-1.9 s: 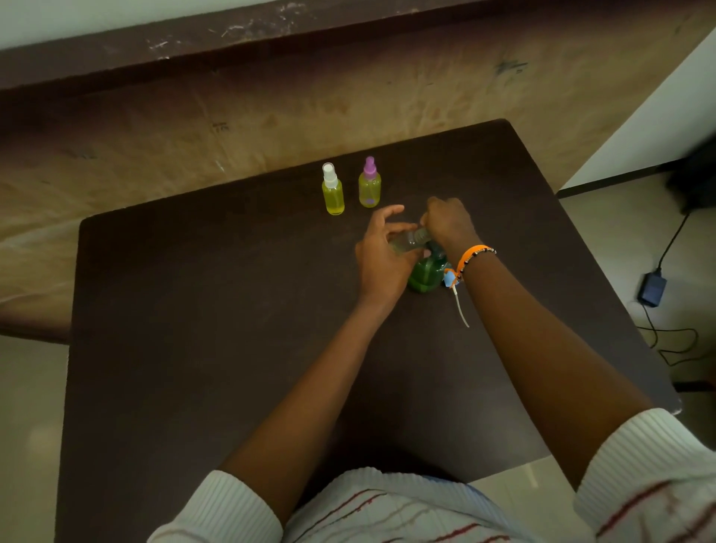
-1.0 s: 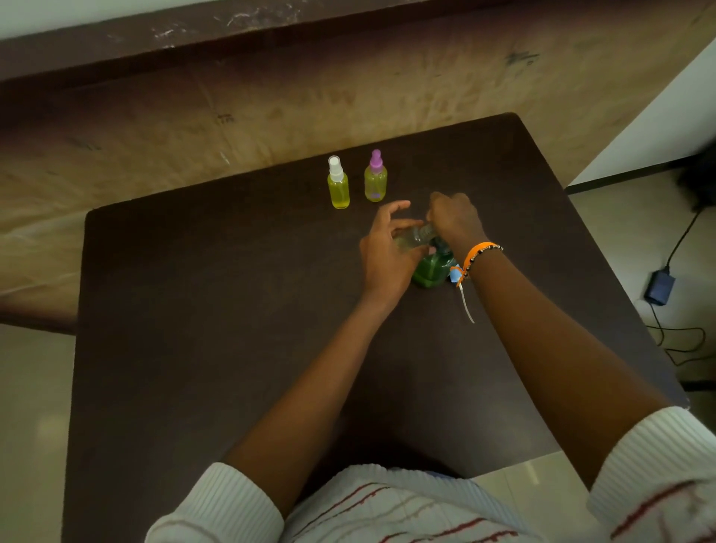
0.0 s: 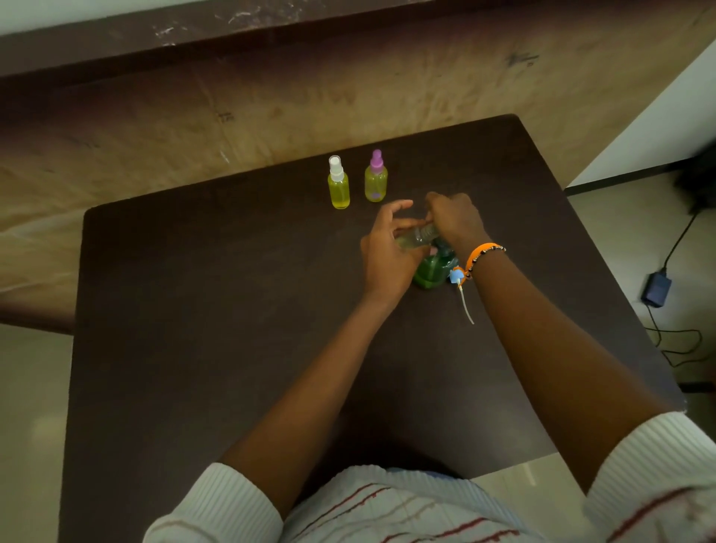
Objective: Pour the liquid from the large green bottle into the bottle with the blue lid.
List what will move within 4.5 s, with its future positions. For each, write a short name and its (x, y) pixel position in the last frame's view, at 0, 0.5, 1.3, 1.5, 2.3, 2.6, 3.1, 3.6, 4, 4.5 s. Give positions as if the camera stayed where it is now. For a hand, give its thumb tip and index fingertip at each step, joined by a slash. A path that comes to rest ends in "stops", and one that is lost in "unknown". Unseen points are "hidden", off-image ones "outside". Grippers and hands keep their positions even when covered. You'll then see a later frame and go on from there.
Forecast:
right hand: (420, 191)/(423, 212) (424, 193)/(424, 214) (433, 190)/(423, 212) (433, 186)/(422, 215) (430, 178)/(420, 215) (429, 180)/(427, 206) (430, 187)/(427, 209) (435, 188)/(428, 210) (437, 182)/(426, 211) (432, 181)/(421, 217)

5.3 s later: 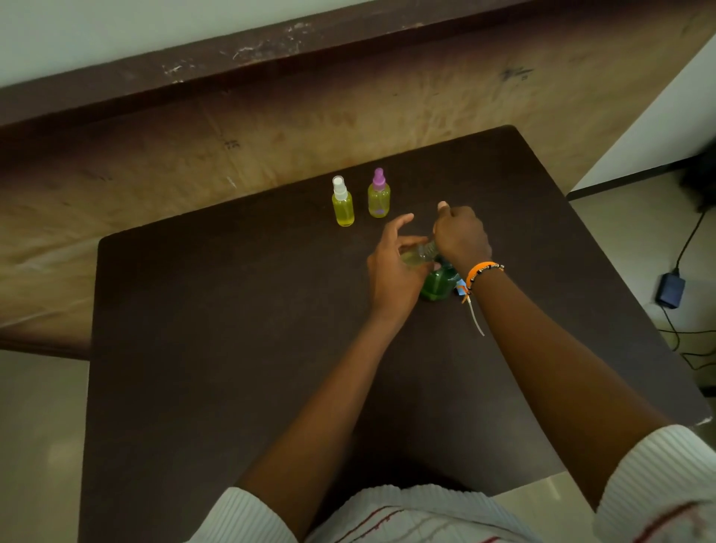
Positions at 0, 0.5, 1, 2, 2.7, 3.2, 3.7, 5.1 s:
right hand: (444, 201)/(439, 221) (442, 202)/(437, 222) (435, 201)/(433, 226) (425, 198)/(424, 231) (431, 194)/(433, 225) (432, 187)/(430, 227) (432, 186)/(424, 232) (431, 195)/(433, 225)

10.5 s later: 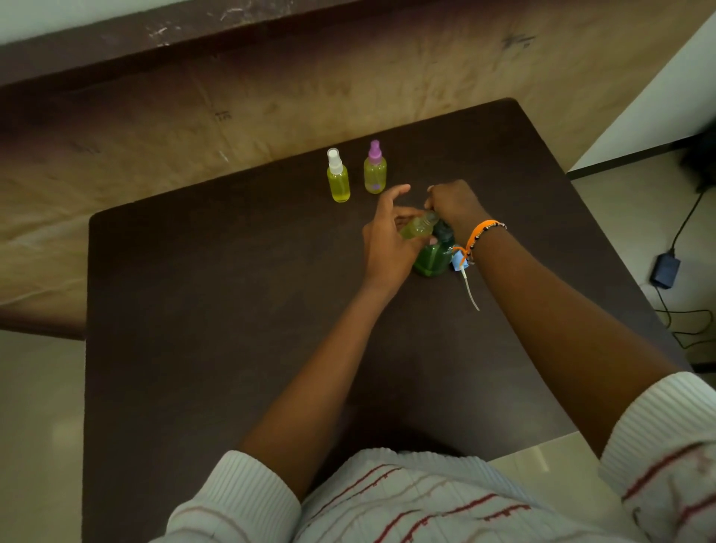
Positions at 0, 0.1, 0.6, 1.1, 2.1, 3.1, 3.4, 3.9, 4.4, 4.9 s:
right hand: (434, 193)/(423, 201) (428, 193)/(426, 196) (418, 186)/(416, 205) (426, 180)/(421, 203) (428, 176)/(429, 193) (432, 181)/(431, 195) (426, 176)/(420, 206) (429, 175)/(429, 196) (435, 176)/(429, 196) (435, 180)/(423, 208)

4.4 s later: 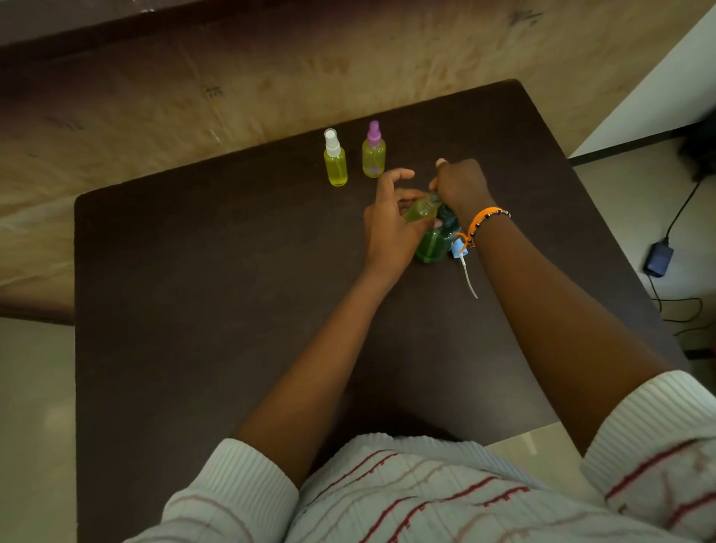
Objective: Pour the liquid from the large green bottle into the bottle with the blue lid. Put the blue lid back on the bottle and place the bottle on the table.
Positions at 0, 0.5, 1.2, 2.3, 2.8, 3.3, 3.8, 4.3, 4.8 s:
small clear plastic bottle: (421, 210) (419, 213) (418, 213) (419, 210) (418, 213) (420, 213) (416, 225) (401, 245) (400, 253)
left hand: (437, 223)/(408, 177) (436, 227)/(406, 183) (436, 226)/(406, 183) (435, 226)/(406, 181) (437, 222)/(401, 179) (438, 225)/(402, 181) (436, 233)/(402, 190) (420, 246)/(388, 206) (419, 255)/(389, 215)
right hand: (436, 159)/(429, 180) (436, 163)/(423, 192) (437, 164)/(427, 184) (441, 169)/(429, 182) (443, 163)/(436, 176) (437, 159)/(420, 187) (480, 180)/(471, 185) (452, 242)/(459, 250) (462, 243)/(463, 242)

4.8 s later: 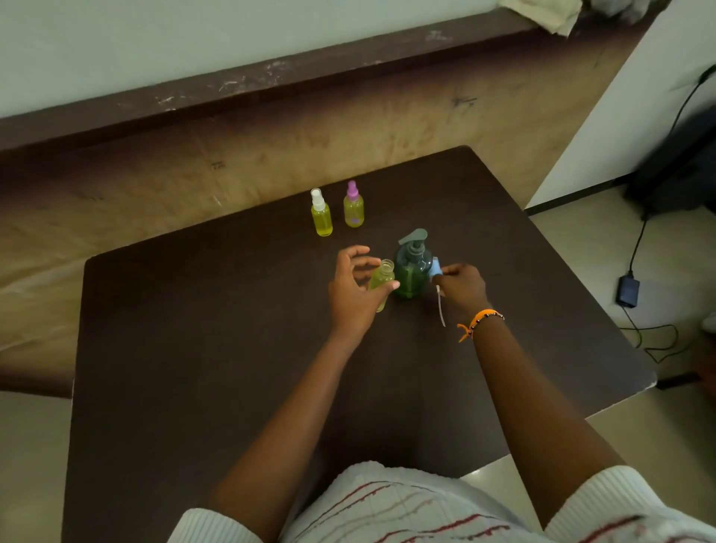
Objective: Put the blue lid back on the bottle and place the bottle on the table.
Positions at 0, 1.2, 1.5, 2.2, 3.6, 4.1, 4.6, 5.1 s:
small clear plastic bottle: (380, 284) (365, 259) (364, 258) (359, 251) (357, 251) (366, 255) (358, 252) (366, 251)
blue spray lid with tube: (434, 270) (401, 158) (410, 145) (364, 201) (359, 209) (368, 207) (360, 204) (372, 194)
left hand: (397, 285)/(368, 253) (387, 255)/(332, 205) (388, 257)/(334, 206) (382, 245)/(323, 194) (384, 238)/(316, 175) (388, 240)/(323, 177) (383, 236)/(314, 173) (369, 240)/(379, 221)
right hand: (435, 276)/(436, 276) (389, 169)/(403, 135) (393, 160)/(413, 123) (356, 218)/(352, 193) (356, 219)/(356, 180) (348, 219)/(357, 179) (349, 215)/(349, 168) (359, 213)/(360, 194)

